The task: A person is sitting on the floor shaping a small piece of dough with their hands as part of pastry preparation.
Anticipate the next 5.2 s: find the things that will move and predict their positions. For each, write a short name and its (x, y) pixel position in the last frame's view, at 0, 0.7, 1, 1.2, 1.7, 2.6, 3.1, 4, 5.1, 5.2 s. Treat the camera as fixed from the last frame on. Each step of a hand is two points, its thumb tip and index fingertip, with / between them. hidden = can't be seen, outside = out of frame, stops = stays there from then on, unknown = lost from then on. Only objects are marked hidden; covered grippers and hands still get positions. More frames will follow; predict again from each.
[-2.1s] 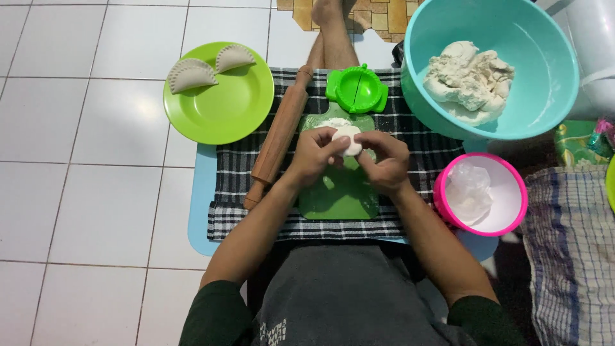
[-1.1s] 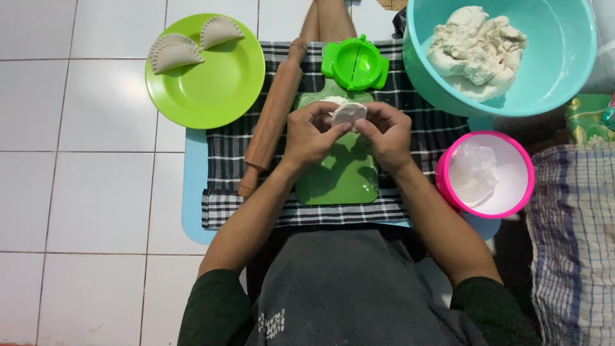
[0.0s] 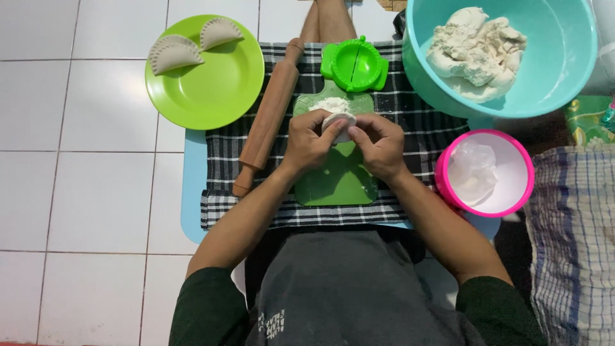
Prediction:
small piece of white dough: (339, 126) (345, 134) (347, 122) (346, 122) (340, 123) (338, 117) (336, 113) (344, 117) (348, 110) (342, 114)
left hand: (342, 120)/(341, 125) (344, 117)/(345, 121) (349, 122)/(345, 114) (346, 122)/(344, 113) (340, 122)/(337, 113) (318, 128)/(320, 122) (332, 111)/(335, 107) (347, 121)/(342, 105) (332, 109)/(329, 99) (342, 113)/(341, 103)
right hand: (349, 126)/(346, 120) (351, 126)/(348, 124) (353, 118)/(355, 106) (354, 119)/(354, 107) (420, 101)/(407, 75) (381, 91)/(342, 69) (353, 110)/(362, 83) (356, 111)/(349, 108) (340, 119)/(349, 99) (338, 124)/(343, 104)

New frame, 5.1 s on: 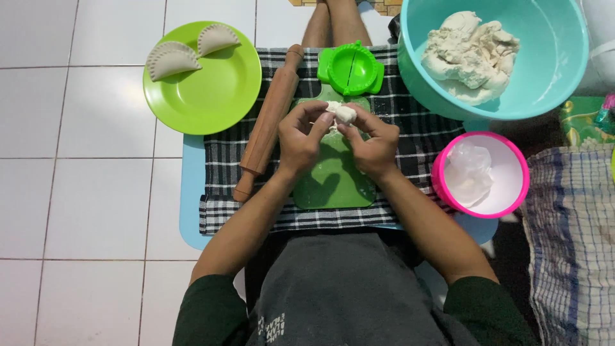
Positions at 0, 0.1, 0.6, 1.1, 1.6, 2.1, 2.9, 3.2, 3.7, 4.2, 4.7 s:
small piece of white dough: (344, 114) (338, 119) (334, 130) (335, 135) (336, 119) (340, 119) (342, 122) (338, 128) (334, 120) (340, 129) (341, 126)
left hand: (328, 114)/(326, 104) (338, 118)/(337, 108) (352, 127)/(350, 127) (350, 134)/(349, 127) (336, 115)/(335, 106) (340, 116)/(338, 107) (336, 115)/(340, 122) (342, 122)/(345, 122) (343, 120)/(341, 110) (343, 121)/(340, 119) (342, 123)/(340, 113)
right hand: (337, 123)/(345, 104) (335, 128)/(339, 108) (327, 137)/(331, 120) (328, 139)/(327, 127) (334, 133)/(338, 109) (344, 118)/(341, 113) (335, 131)/(343, 109) (332, 135)/(338, 113) (340, 123)/(342, 109) (345, 121)/(339, 123) (338, 130)/(341, 134)

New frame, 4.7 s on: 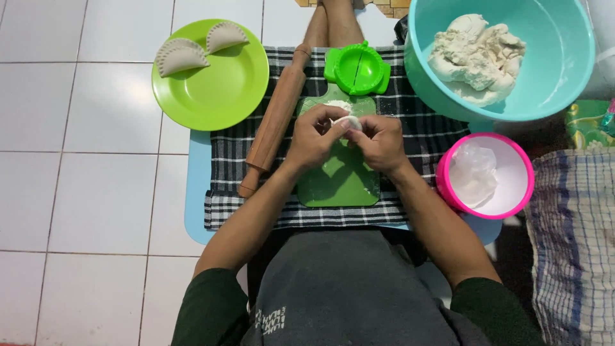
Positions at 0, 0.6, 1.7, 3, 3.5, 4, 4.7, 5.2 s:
left hand: (349, 121)/(347, 112) (345, 115)/(347, 114) (342, 111)/(340, 123) (343, 119)/(341, 125) (338, 111)/(340, 119) (349, 117)/(346, 106) (349, 122)/(344, 110) (345, 117)/(341, 109)
right hand: (344, 129)/(347, 132) (345, 123)/(346, 122) (342, 130)/(341, 135) (353, 117)/(348, 123) (348, 125)/(347, 129) (350, 122)/(351, 117) (360, 118)/(353, 112) (346, 124)/(348, 114)

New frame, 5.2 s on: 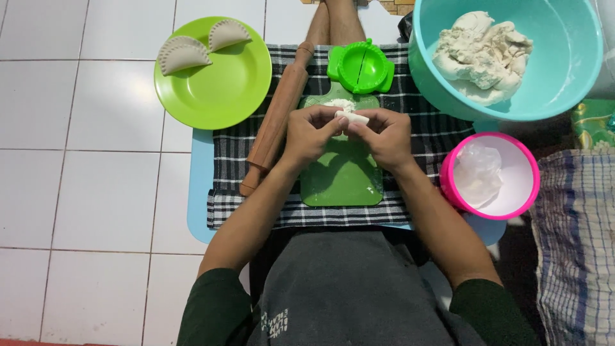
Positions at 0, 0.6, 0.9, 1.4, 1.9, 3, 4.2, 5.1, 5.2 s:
small piece of white dough: (353, 119) (358, 110) (357, 117) (341, 123) (352, 135) (351, 125) stops
left hand: (347, 116)/(344, 107) (352, 126)/(357, 113) (354, 116)/(346, 104) (354, 123)/(347, 134) (352, 124)/(352, 139) (351, 124)/(352, 113) (353, 121)/(353, 110) (349, 118)/(348, 116) (354, 120)/(353, 122)
right hand: (348, 123)/(351, 112) (348, 125)/(359, 98) (352, 121)/(353, 103) (371, 129)/(363, 107) (339, 136)/(342, 117) (342, 136)/(353, 107) (354, 123)/(357, 110) (357, 121)/(354, 115) (358, 120)/(356, 108)

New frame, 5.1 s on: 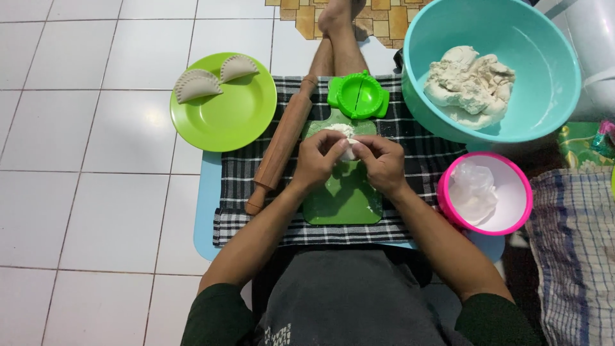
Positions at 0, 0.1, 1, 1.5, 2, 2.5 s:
left hand: (347, 140)/(347, 138) (352, 141)/(351, 143) (352, 146)/(347, 160) (350, 142)/(344, 124) (351, 139)/(349, 135) (342, 136)/(342, 139)
right hand: (355, 143)/(352, 137) (356, 141)/(353, 131) (337, 167)/(341, 144) (355, 143)/(354, 132) (355, 138)/(351, 138) (341, 152)/(344, 143)

